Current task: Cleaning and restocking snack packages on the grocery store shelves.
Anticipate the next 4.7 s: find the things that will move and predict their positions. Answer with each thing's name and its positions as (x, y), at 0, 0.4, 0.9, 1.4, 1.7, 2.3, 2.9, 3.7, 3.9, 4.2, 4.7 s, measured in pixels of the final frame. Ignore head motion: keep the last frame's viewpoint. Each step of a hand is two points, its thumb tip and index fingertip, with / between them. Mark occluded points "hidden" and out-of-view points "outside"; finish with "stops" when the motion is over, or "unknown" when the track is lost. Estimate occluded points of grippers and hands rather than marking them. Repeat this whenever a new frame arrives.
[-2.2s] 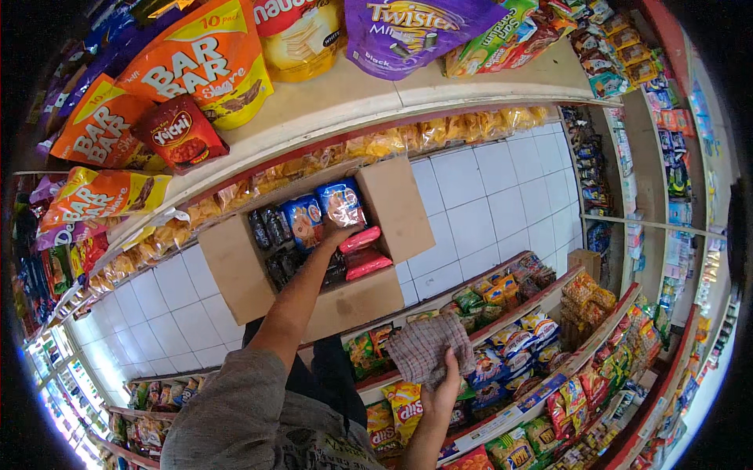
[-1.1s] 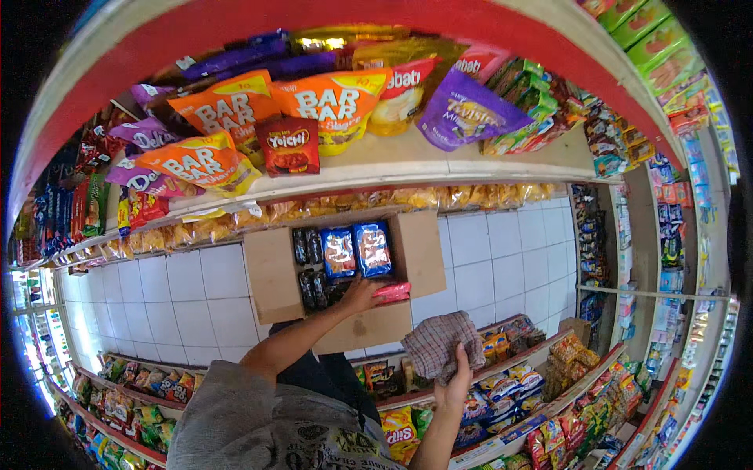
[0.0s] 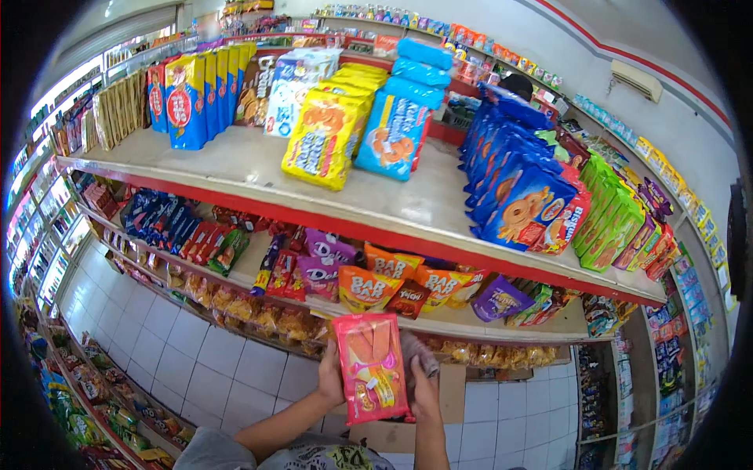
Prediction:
grey checked cloth: (419, 356) (323, 377) (273, 387) (307, 395) (353, 408) (383, 441) (449, 416) (424, 449) (446, 439) (449, 427) (450, 419)
pink wafer pack: (371, 367) (325, 348) (301, 342) (324, 360) (353, 380) (389, 375) (399, 429) (395, 423) (421, 445) (418, 436) (400, 402)
left hand: (334, 341)/(365, 336) (283, 321)/(325, 318) (275, 317)/(314, 323) (299, 339)/(336, 342) (334, 354)/(369, 352) (375, 361)/(403, 352) (400, 397)/(423, 393) (387, 388)/(426, 387) outside/(451, 401) (439, 460)/(447, 393) (384, 385)/(395, 372)
right hand: (412, 357)/(413, 346) (324, 391)/(326, 363) (274, 396)/(280, 368) (298, 411)/(308, 381) (340, 424)/(356, 397) (371, 454)/(384, 429) (425, 432)/(446, 407) (421, 456)/(419, 439) (434, 443)/(428, 429) (439, 431)/(437, 417) (441, 427)/(445, 411)

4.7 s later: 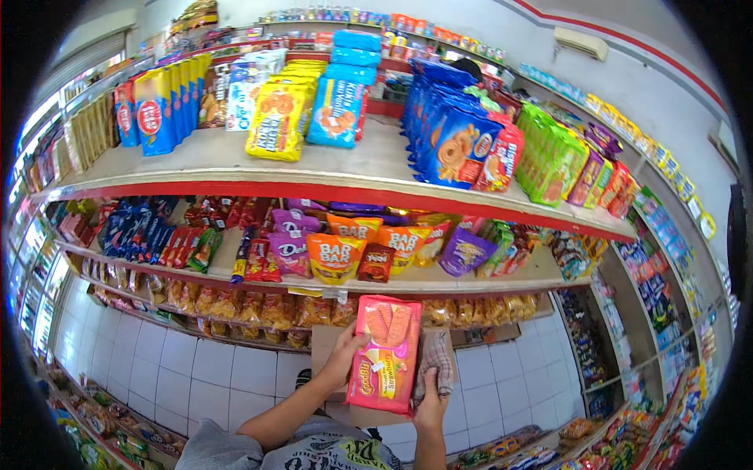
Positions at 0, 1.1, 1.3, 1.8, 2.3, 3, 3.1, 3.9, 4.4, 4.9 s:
grey checked cloth: (437, 360) (371, 391) (397, 381) (417, 358) (429, 355) (446, 371) (440, 392) (459, 367) (497, 360) (519, 353)
pink wafer pack: (385, 354) (368, 358) (389, 370) (400, 376) (403, 373) (414, 352) (411, 351) (414, 386) (414, 371) (418, 351)
left hand: (364, 335)/(374, 323) (369, 368)/(376, 358) (366, 341)/(395, 350) (374, 347)/(409, 345) (381, 344)/(405, 341) (375, 327)/(410, 324) (375, 325)/(409, 322) (408, 393)/(435, 358) (395, 332)/(426, 336) (394, 307)/(432, 313)
right hand: (429, 368)/(430, 353) (372, 399)/(370, 376) (389, 392)/(398, 364) (396, 377)/(404, 346) (415, 370)/(426, 340) (449, 380)/(444, 367) (446, 397)/(442, 385) (457, 370)/(464, 351) (495, 356)/(507, 339) (521, 358)/(531, 351)

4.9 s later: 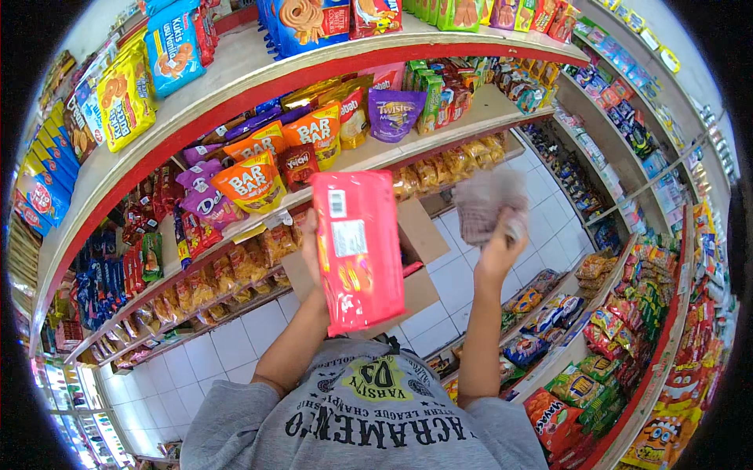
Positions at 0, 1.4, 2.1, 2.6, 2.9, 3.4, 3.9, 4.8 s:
grey checked cloth: (491, 206) (300, 282) (299, 264) (307, 267) (362, 265) (463, 326) (436, 354) (438, 301)
pink wafer pack: (358, 250) (53, 176) (89, 117) (104, 107) (88, 101) stops
black Kukis Mochachino cookie pack: hidden hidden hidden hidden hidden (375, 279) (364, 288) (398, 276)
right hand: (495, 211)/(505, 199) (314, 265)/(304, 259) (310, 248)/(307, 241) (320, 257)/(318, 248) (385, 259)/(384, 250) (479, 324)/(476, 322) (452, 351)/(451, 356) (448, 296)/(442, 295)

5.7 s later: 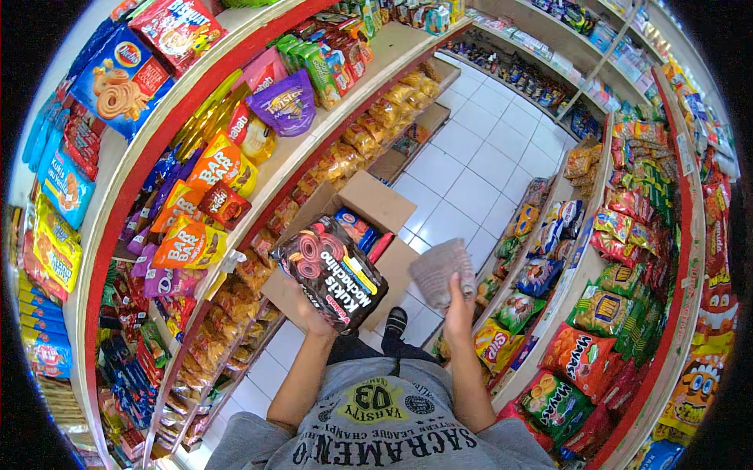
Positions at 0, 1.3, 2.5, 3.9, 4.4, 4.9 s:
grey checked cloth: (442, 270) (392, 277) (386, 303) (425, 283) (451, 279) (458, 284)
black Kukis Mochachino cookie pack: (331, 274) (369, 308) (371, 252) (386, 306) (407, 310) (407, 307)
left hand: (293, 279)/(319, 251) (356, 305)/(381, 280) (337, 244)/(368, 232) (378, 308)/(405, 288) (407, 316)/(412, 267) (418, 304)/(422, 256)
right hand: (451, 274)/(450, 271) (386, 293)/(389, 250) (375, 337)/(383, 287) (424, 300)/(435, 258) (446, 293)/(452, 261) (449, 302)/(456, 267)

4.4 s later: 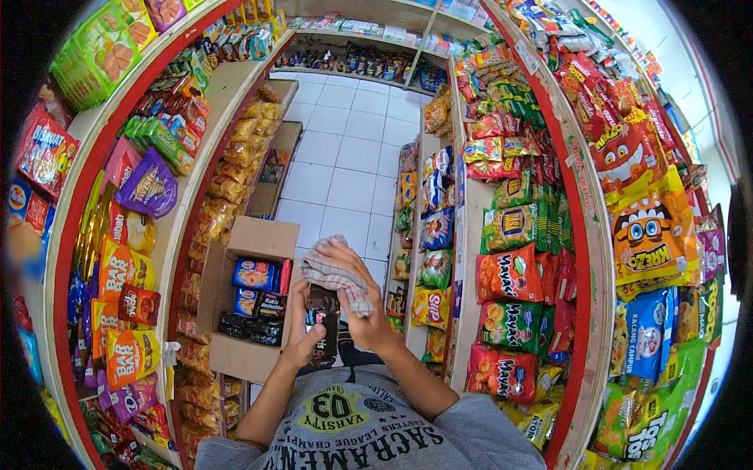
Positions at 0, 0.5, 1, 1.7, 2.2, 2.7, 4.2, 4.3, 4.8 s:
grey checked cloth: (335, 275) (341, 276) (354, 269) (349, 278) (270, 326) (287, 342) (256, 284) (272, 311) (280, 316)
black Kukis Mochachino cookie pack: (321, 320) (318, 317) (327, 310) (318, 322) (245, 298) (170, 361) (236, 335) (219, 338) (216, 339)
left hand: (320, 324)/(308, 281) (323, 310)/(310, 267) (334, 318)/(321, 265) (319, 326)/(312, 273) (224, 313)/(252, 284) (147, 383)/(144, 345) (196, 347)/(216, 317) (184, 357)/(200, 325) (181, 359)/(196, 326)
right hand: (338, 289)/(326, 259) (343, 295)/(331, 263) (355, 279)/(347, 259) (358, 294)/(343, 266) (279, 347)/(254, 314) (294, 336)/(279, 332) (263, 302)/(254, 297) (278, 327)/(270, 322) (289, 330)/(285, 326)

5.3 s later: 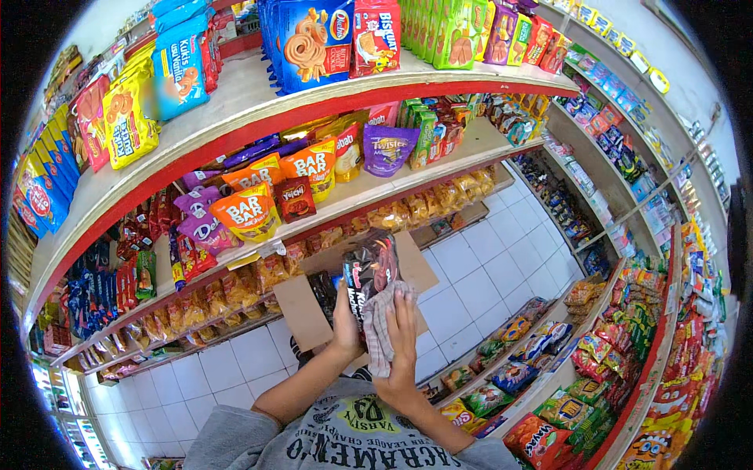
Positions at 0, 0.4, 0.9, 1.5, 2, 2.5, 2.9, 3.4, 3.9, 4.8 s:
grey checked cloth: (385, 323) (373, 317) (369, 336) (369, 298) (326, 251) (214, 291) (223, 301) (278, 304) (338, 306) (331, 273)
black Kukis Mochachino cookie pack: (369, 282) (361, 278) (346, 272) (320, 272) (257, 263) (235, 233) (238, 232) (283, 248) (331, 255) (273, 216)
left hand: (340, 276)/(369, 264) (347, 277)/(346, 249) (330, 272)/(329, 238) (291, 283)/(266, 251) (214, 255)/(250, 236) (208, 250)/(250, 233) (205, 242)/(248, 222) (258, 263)/(291, 241) (300, 266)/(331, 246) (258, 235)/(271, 213)
right hand: (378, 341)/(391, 302) (366, 340)/(369, 297) (367, 346)/(368, 308) (340, 317)/(360, 273) (310, 264)/(320, 241) (218, 314)/(210, 268) (225, 316)/(221, 278) (276, 323)/(273, 283) (338, 324)/(329, 289) (346, 270)/(330, 257)

